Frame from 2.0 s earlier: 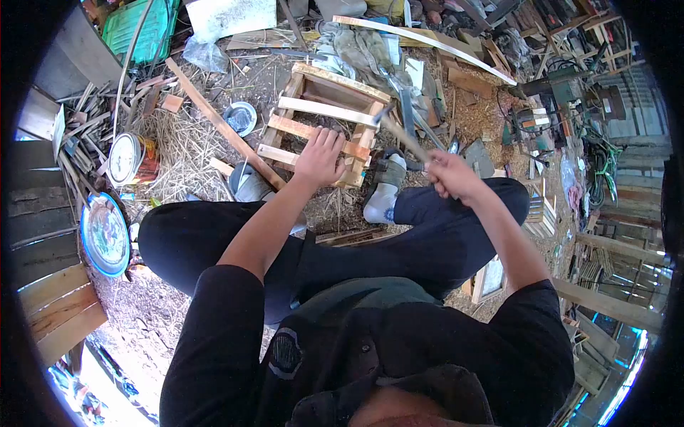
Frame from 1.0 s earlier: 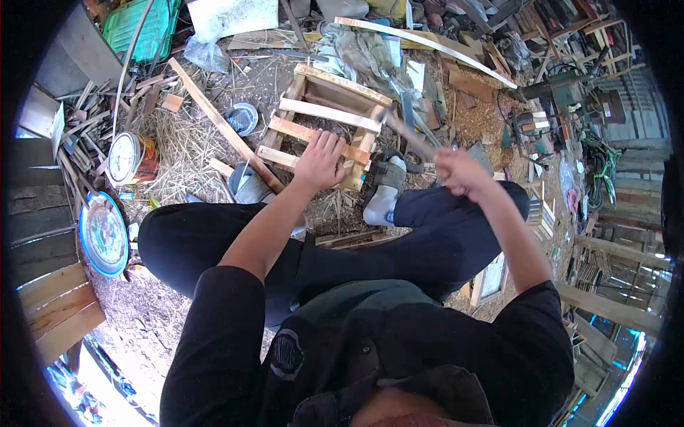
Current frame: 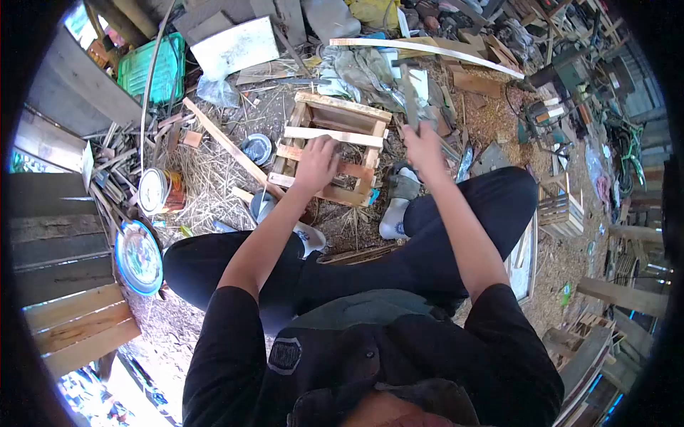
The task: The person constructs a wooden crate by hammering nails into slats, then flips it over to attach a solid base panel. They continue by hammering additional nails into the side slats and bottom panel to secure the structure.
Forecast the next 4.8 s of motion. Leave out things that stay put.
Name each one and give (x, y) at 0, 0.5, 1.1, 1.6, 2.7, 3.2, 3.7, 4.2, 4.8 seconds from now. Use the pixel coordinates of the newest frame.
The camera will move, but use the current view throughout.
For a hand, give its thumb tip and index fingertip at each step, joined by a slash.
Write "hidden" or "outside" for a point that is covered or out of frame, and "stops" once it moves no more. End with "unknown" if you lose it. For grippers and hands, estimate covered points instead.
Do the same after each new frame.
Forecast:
hammer with wooden handle: (409, 98) (405, 119) (416, 123) (411, 124) (413, 126) (413, 139) (410, 151) stops
left hand: (336, 156)/(336, 142) (341, 139)/(348, 122) (349, 134)/(359, 125) (350, 133)/(359, 124) (347, 134)/(358, 124) (345, 133)/(356, 123) (344, 133)/(357, 122) (345, 133)/(361, 123) (344, 134)/(353, 124)
right hand: (405, 126)/(406, 131) (402, 142)/(408, 146) (411, 144)/(416, 146) (407, 148)/(410, 148) (408, 149)/(414, 148) (415, 163)/(421, 159) (420, 177)/(419, 178) (423, 174)/(420, 187) (423, 174)/(424, 186)

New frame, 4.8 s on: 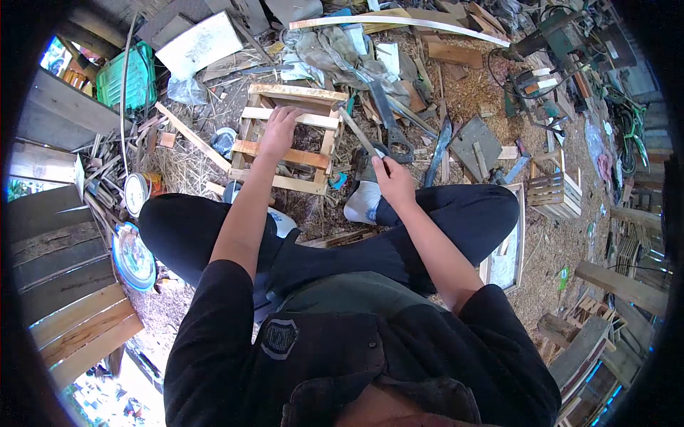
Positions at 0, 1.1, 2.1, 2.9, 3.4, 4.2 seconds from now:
hammer with wooden handle: (357, 130) (354, 137) (263, 128) (254, 135) stops
left hand: (293, 123)/(301, 111) (292, 122)/(303, 110) (224, 134)/(225, 138) (219, 136)/(224, 141) (205, 142)/(214, 145) (205, 142)/(214, 143)
right hand: (375, 159)/(381, 170) (373, 161)/(376, 171) (284, 147)/(288, 137) (280, 145)/(274, 132) (282, 141)/(277, 129) (282, 139)/(279, 128)

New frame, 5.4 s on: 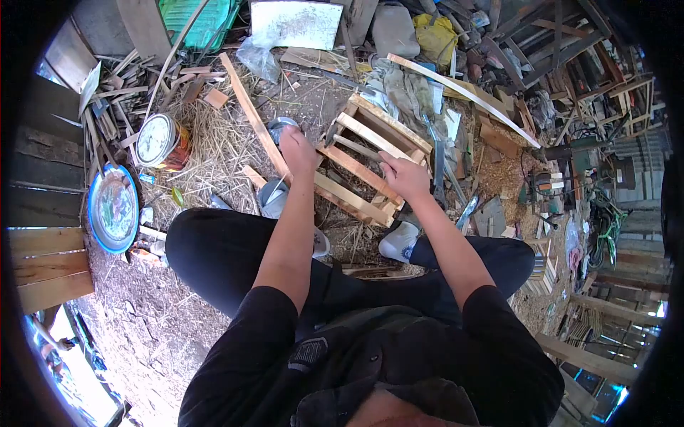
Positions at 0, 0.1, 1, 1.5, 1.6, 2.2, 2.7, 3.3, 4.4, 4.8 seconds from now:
hammer with wooden handle: (358, 148) (361, 142) (452, 185) (454, 167) (455, 163) (453, 168) (457, 170) (455, 171) stops
left hand: (290, 127)/(299, 134) (291, 127)/(299, 134) (403, 190)/(406, 176) (416, 187)/(417, 161) (416, 187)/(417, 162) (417, 187)/(419, 162) (416, 187)/(420, 164) (416, 187)/(419, 165) (411, 178)/(407, 156) (403, 168)/(404, 148)
right hand: (384, 163)/(382, 152) (384, 162)/(384, 152) (461, 210)/(459, 196) (474, 191)/(466, 176) (474, 187)/(467, 174) (469, 189)/(463, 175) (473, 188)/(465, 176) (471, 190)/(464, 178) (467, 193)/(460, 181) (467, 194)/(461, 182)

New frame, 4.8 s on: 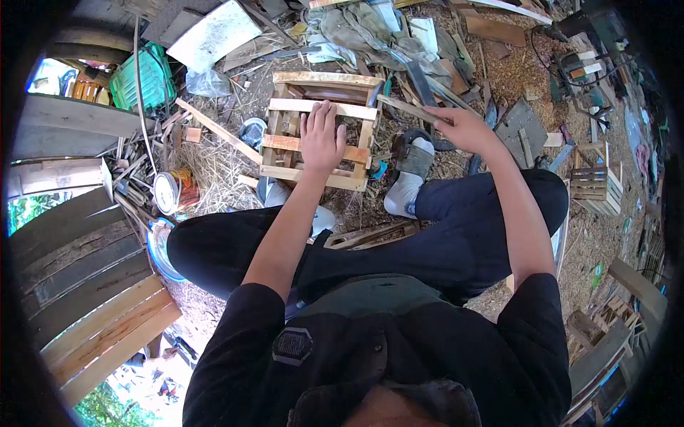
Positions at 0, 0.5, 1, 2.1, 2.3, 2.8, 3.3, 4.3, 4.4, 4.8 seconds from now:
hammer with wooden handle: (406, 108) (390, 107) (356, 97) (356, 98) (360, 92) (400, 99) (400, 101) (359, 85) (341, 85) (302, 99)
left hand: (342, 127)/(333, 105) (341, 129)/(331, 108) (340, 131)/(329, 113) (340, 133)/(331, 116) (340, 132)/(331, 114) (342, 129)/(343, 111) (341, 130)/(344, 110) (339, 131)/(325, 110) (340, 131)/(327, 112) (334, 133)/(323, 116)
right hand: (436, 124)/(426, 110) (421, 124)/(410, 108) (390, 110)/(378, 94) (386, 109)/(370, 97) (390, 104)/(375, 94) (432, 110)/(416, 101) (431, 111)/(415, 103) (391, 100)/(396, 97) (378, 100)/(382, 95) (339, 113)/(334, 98)

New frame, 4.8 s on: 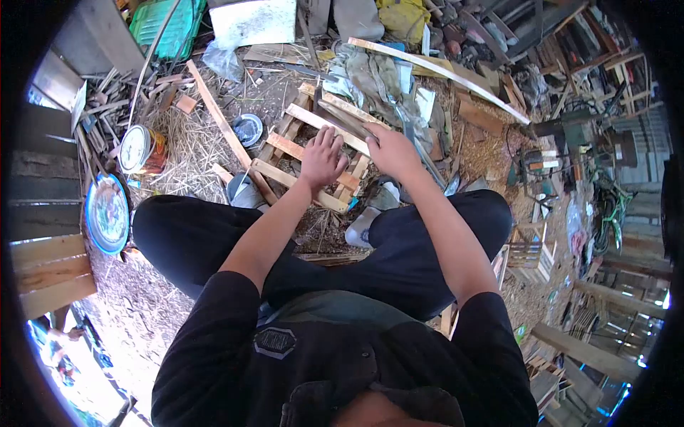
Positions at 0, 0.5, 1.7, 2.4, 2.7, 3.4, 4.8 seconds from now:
hammer with wooden handle: (342, 115) (310, 115) (341, 84) (410, 63) (442, 62) (486, 63) (290, 123)
slatted wooden crate: (321, 147) (321, 147) (323, 148) (318, 148) (320, 142) (327, 133) (333, 133)
left hand: (343, 155)/(339, 137) (305, 157)/(299, 145) (322, 170)/(307, 154) (330, 145)/(313, 153) (333, 136)/(317, 142) (345, 116)/(330, 126) (238, 132)/(238, 127)
right hand: (369, 139)/(366, 126) (339, 130)/(331, 117) (375, 110)/(370, 99) (419, 86)/(407, 80) (448, 93)/(435, 81) (486, 97)/(471, 76) (299, 159)/(304, 148)

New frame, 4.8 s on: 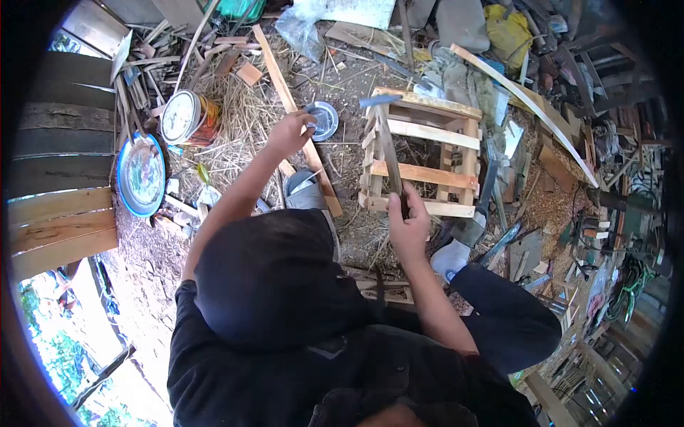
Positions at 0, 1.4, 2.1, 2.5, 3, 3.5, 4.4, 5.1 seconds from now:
hammer with wooden handle: (388, 147) (394, 109) (407, 110) (427, 126) (412, 119) (412, 121) (422, 140) (437, 111)
left hand: (313, 129)/(313, 122) (352, 110)/(350, 106) (359, 96)/(358, 92) (347, 100)/(344, 96) (357, 124)/(362, 116) (358, 123)/(362, 118) (371, 129)/(370, 124) (369, 143)/(366, 138)
right hand: (391, 197)/(398, 182) (389, 147)/(390, 138) (398, 148)/(398, 137) (415, 154)/(410, 145) (399, 154)/(402, 142) (400, 155)/(405, 143) (421, 174)/(423, 156) (464, 142)/(460, 121)

